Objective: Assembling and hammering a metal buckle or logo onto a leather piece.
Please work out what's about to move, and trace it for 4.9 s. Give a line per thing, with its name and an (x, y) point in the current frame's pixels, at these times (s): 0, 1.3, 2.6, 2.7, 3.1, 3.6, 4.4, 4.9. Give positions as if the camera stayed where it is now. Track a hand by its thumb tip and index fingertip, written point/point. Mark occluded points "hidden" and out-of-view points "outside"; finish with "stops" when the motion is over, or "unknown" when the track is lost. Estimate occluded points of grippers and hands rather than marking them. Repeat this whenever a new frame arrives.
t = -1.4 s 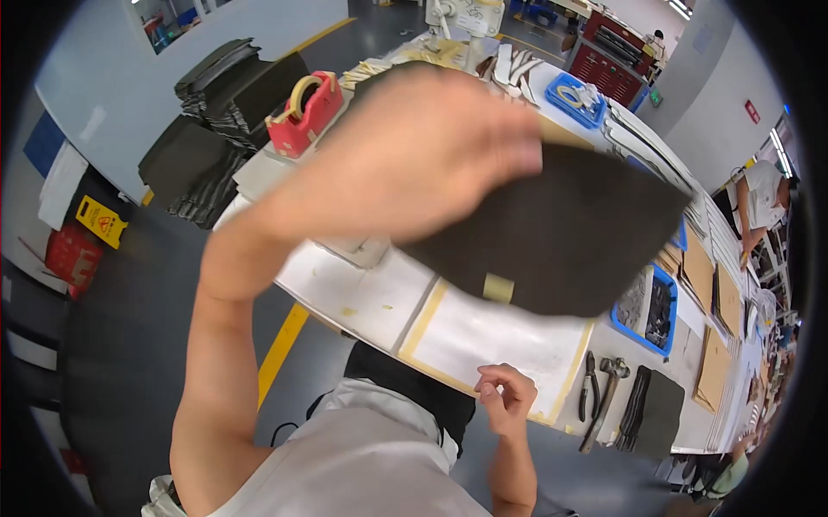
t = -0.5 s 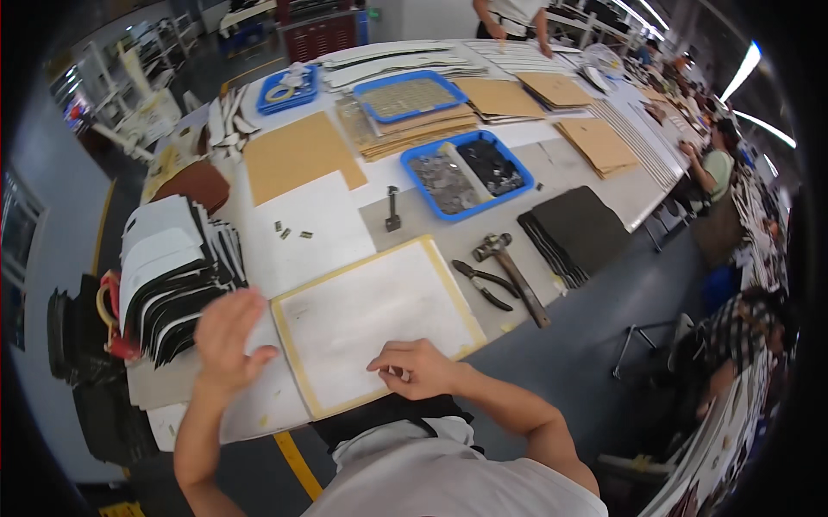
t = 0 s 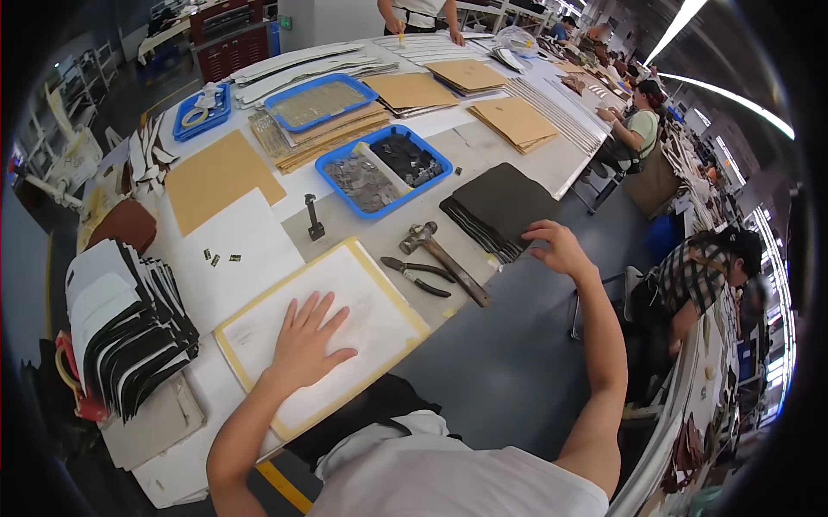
dark leather panel with white backing: (507, 202) (503, 200) (331, 302) (320, 337) (314, 350) (308, 357) stops
small gold metal logo plate: (235, 257) (235, 257) (235, 257) (235, 257) (235, 257) (228, 230) (233, 274) (248, 274)
left hand: (354, 353)/(342, 312) (347, 352)/(336, 316) (265, 290)/(285, 286) (280, 303)/(288, 294) (274, 335)/(275, 308) (285, 317)/(276, 307) (288, 317)/(281, 316) (289, 321)/(286, 310)
right hand: (533, 254)/(525, 239) (518, 239)/(520, 232) (365, 363)/(358, 356) (330, 395)/(312, 376) (254, 254)/(249, 239) (245, 232)/(249, 225) (253, 267)/(244, 265) (273, 271)/(274, 263)

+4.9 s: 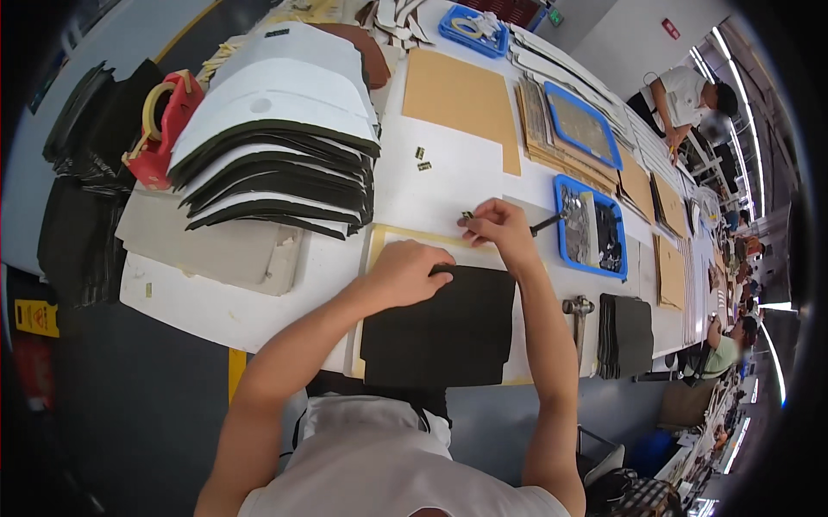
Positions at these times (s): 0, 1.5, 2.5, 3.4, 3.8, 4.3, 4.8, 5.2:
dark leather panel with white backing: (437, 326) (435, 331) (434, 329) (439, 326) (439, 328) (438, 329) (461, 375) (507, 453)
small gold metal logo plate: (466, 217) (448, 292) (450, 291) (445, 287) (446, 287) hidden hidden hidden
left hand: (448, 279)/(450, 266) (432, 297)/(450, 272) (432, 293)/(448, 272) (434, 294)/(445, 265) (436, 295)/(442, 267) (438, 299)/(441, 274) (455, 364)/(467, 352) (504, 401)/(516, 415)
right hand: (470, 227)/(475, 221) (448, 297)/(456, 294) (481, 284)/(493, 271) (495, 290)/(505, 278) (493, 292)/(503, 282) (491, 292)/(500, 281) (524, 300)/(506, 269) (463, 355)/(446, 326)

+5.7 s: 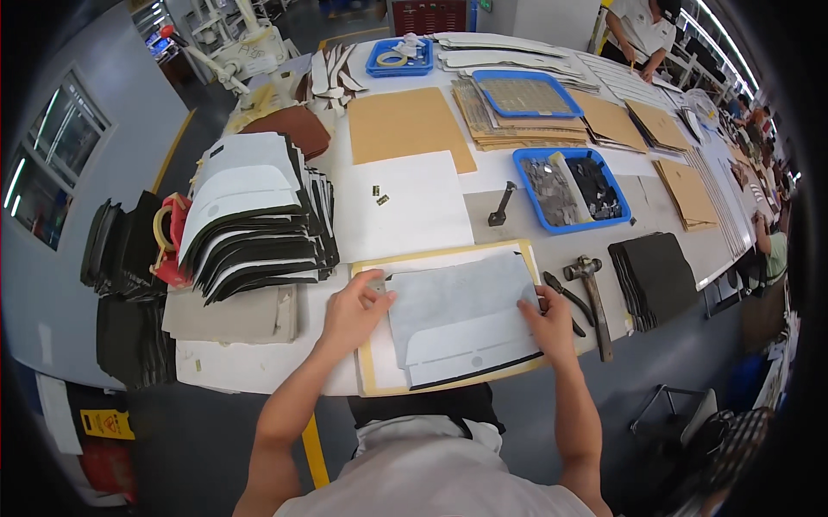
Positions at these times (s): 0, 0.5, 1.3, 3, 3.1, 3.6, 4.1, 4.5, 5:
left hand: (390, 294)/(387, 279) (458, 310)/(457, 286) (462, 314)/(462, 280) (447, 292)/(451, 285) (445, 293)/(451, 285) (453, 291)/(456, 287) (452, 291)/(453, 286) stops
right hand: (522, 304)/(527, 294) (544, 285)/(550, 272) (545, 196)/(548, 189) (472, 294)/(472, 283) (471, 295)/(471, 285) (475, 290)/(472, 278) (472, 290)/(470, 280) stops

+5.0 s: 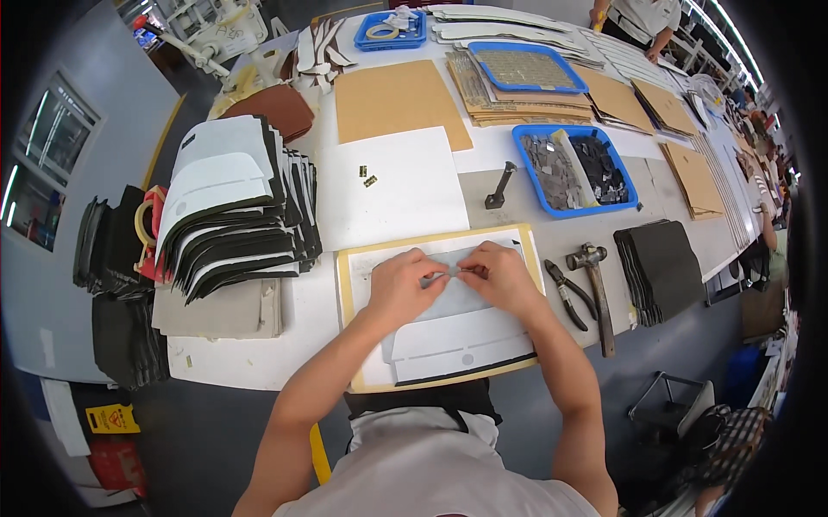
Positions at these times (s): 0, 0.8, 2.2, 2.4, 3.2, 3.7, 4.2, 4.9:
right hand: (463, 275)/(461, 265) (468, 271)/(465, 265) (579, 198)/(576, 189) (592, 177)/(590, 166) (554, 215)/(551, 207) (461, 272)/(460, 269) (459, 273)/(462, 272) (485, 249)/(498, 251)

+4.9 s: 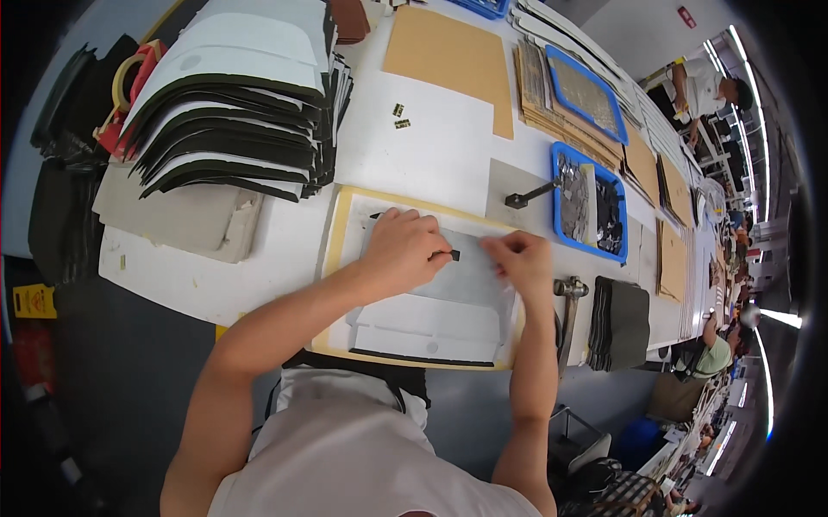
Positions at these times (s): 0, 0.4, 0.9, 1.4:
dark metal punch tool: (532, 194) (533, 198) (479, 248) (470, 251)
right hand: (488, 242)/(497, 249) (519, 205)/(524, 196) (469, 254)/(472, 245) (461, 261)/(461, 244)

